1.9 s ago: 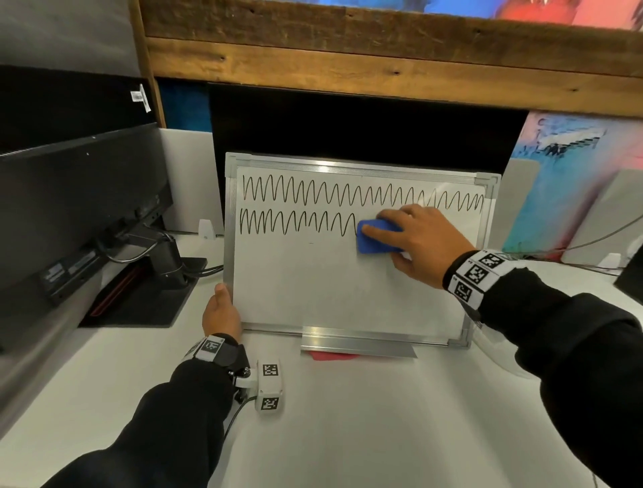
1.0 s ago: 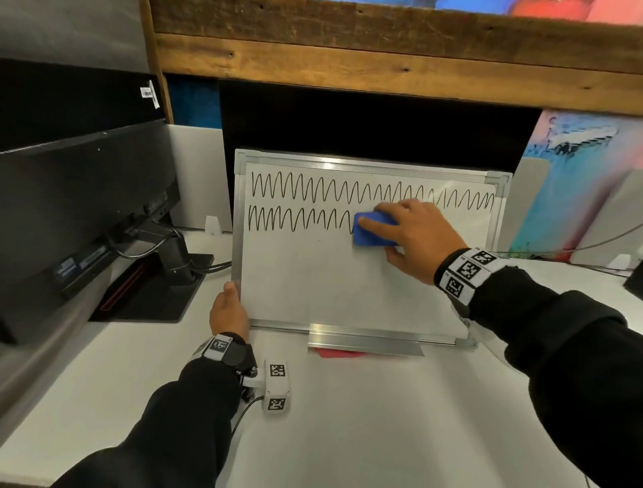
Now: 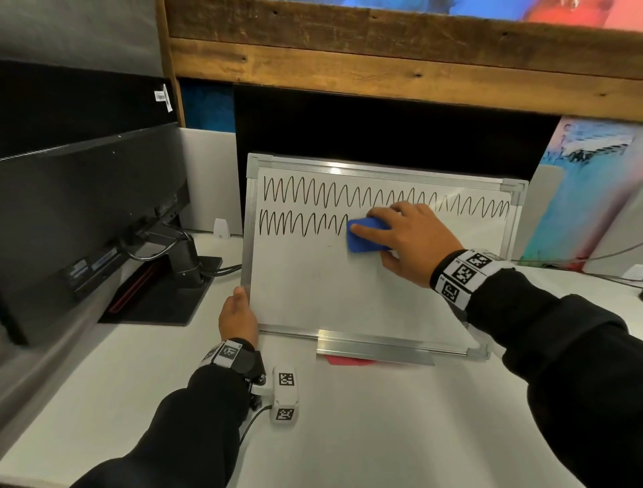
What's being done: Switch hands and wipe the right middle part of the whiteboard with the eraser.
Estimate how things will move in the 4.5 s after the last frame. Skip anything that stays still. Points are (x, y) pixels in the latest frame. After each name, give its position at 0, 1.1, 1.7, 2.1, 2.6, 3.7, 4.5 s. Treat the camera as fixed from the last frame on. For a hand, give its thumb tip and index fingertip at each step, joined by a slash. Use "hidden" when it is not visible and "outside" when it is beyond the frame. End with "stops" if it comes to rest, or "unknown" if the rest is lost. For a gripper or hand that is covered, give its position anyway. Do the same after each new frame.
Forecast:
blue whiteboard eraser: (370, 234) (346, 242) (347, 220) (337, 222) (326, 220) (303, 226) (292, 224)
right hand: (384, 252)/(362, 224) (361, 257)/(340, 230) (354, 242)/(337, 214) (347, 244)/(327, 216) (334, 242)/(316, 215) (316, 242)/(296, 220) (302, 242)/(283, 220)

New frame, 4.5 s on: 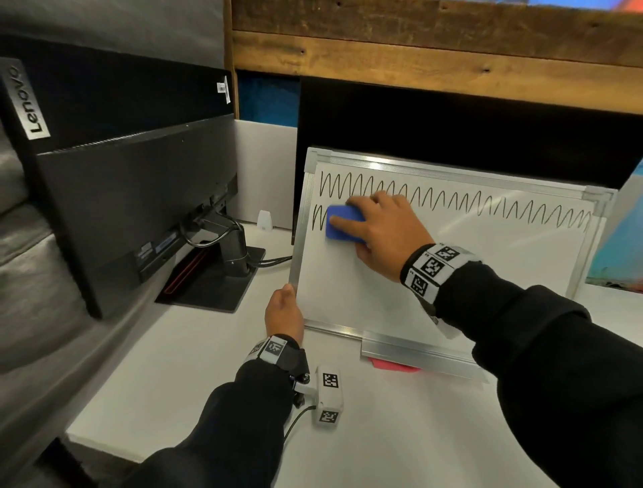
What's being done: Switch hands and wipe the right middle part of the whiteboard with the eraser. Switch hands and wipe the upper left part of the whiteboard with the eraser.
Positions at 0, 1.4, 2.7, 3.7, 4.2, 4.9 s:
blue whiteboard eraser: (347, 222) (322, 237) (338, 264) (301, 181) stops
left hand: (285, 285)/(295, 290) (284, 286)/(294, 291) (357, 280)/(328, 253) (289, 199)/(298, 159) (289, 204)/(304, 166) (292, 203)/(306, 165)
right hand: (356, 242)/(338, 218) (336, 251)/(315, 229) (373, 340)/(370, 290) (403, 358)/(388, 347) stops

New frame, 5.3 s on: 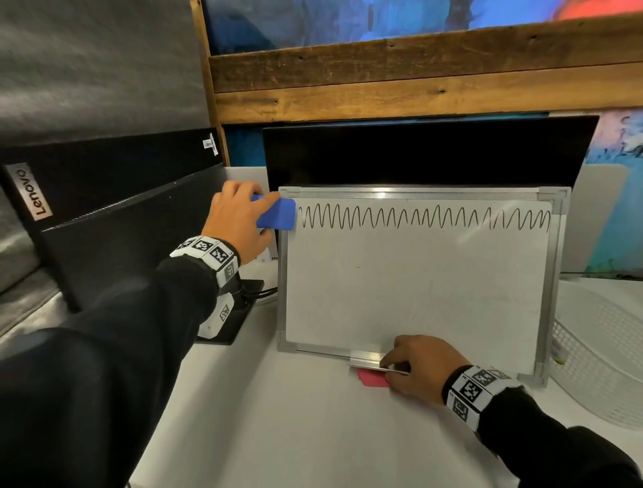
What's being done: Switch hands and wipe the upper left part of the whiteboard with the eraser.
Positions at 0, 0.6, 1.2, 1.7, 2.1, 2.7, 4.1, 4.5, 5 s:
blue whiteboard eraser: (275, 213) (280, 210) (288, 220) (283, 217) (282, 216) (303, 226) (311, 210) (318, 229) (295, 218)
left hand: (268, 232)/(273, 197) (275, 232)/(275, 196) (278, 238)/(284, 203) (277, 239)/(281, 201) (274, 236)/(280, 199) (290, 240)/(298, 204) (306, 231)/(306, 194) (305, 245)/(314, 208) (291, 240)/(294, 203)
right hand: (387, 370)/(377, 364) (387, 369)/(376, 364) (385, 370)/(377, 363) (385, 371)/(376, 361) (386, 370)/(376, 361) (386, 371)/(377, 363) (397, 367)/(390, 367) stops

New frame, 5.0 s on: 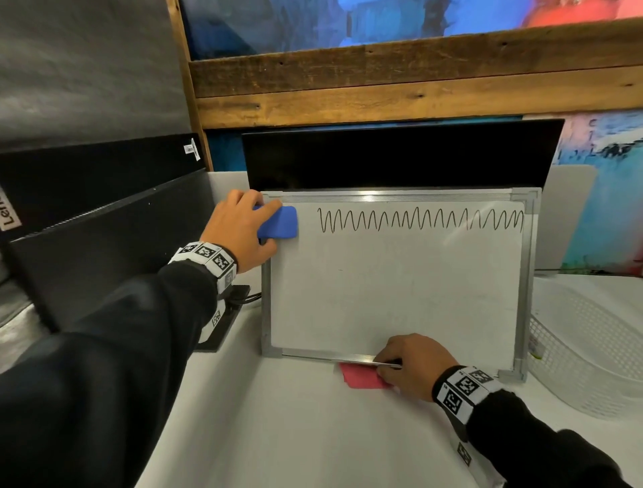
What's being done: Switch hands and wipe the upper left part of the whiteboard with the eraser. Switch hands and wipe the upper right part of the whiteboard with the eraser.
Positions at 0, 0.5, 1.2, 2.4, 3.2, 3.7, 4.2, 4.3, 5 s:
blue whiteboard eraser: (277, 222) (302, 222) (299, 222) (343, 240) (368, 281) (396, 263) (380, 249) (381, 260) (399, 255)
left hand: (274, 244)/(275, 207) (297, 242)/(300, 206) (296, 241)/(297, 205) (333, 254)/(344, 218) (360, 293)/(372, 260) (351, 241)/(352, 176) (353, 240)/(352, 192) stops
right hand: (381, 368)/(374, 369) (381, 369)/(373, 368) (382, 366)/(376, 368) (386, 368)/(388, 380) (369, 319)/(382, 281) (385, 292)/(387, 249) (366, 278)/(376, 229) (370, 294)/(376, 242) (380, 284)/(400, 234)

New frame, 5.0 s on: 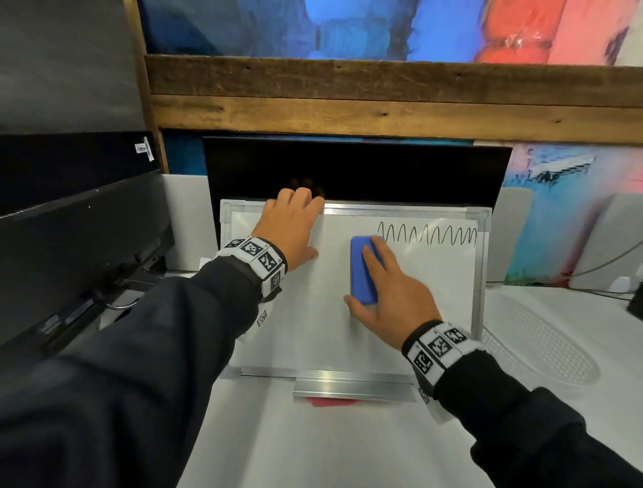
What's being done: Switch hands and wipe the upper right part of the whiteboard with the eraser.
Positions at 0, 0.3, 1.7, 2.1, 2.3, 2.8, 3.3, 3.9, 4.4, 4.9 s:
blue whiteboard eraser: (365, 269) (367, 245) (402, 271) (413, 265) (419, 268) (435, 252) (447, 268) (462, 253) (463, 283) (464, 282)
left hand: (318, 251)/(319, 204) (317, 250)/(319, 205) (372, 245)/(374, 210) (371, 244)/(375, 209) stops
right hand: (346, 298)/(365, 247) (348, 272)/(371, 226) (389, 296)/(404, 247) (400, 287)/(418, 240) (404, 290)/(421, 243) (417, 275)/(438, 230) (436, 288)/(450, 243) (449, 271)/(471, 231) (454, 299)/(470, 260) (456, 295)/(473, 258)

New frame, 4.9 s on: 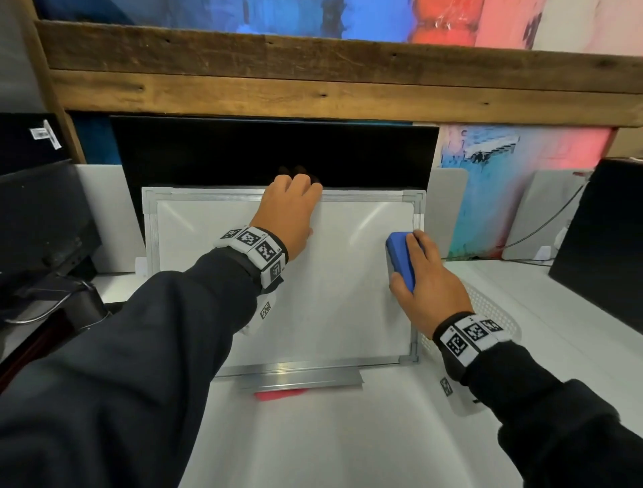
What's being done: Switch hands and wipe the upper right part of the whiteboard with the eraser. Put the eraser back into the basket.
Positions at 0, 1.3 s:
blue whiteboard eraser: (402, 261) (460, 263)
left hand: (309, 229)/(314, 189) (356, 255)/(359, 218)
right hand: (394, 274)/(409, 237) (450, 281)/(467, 251)

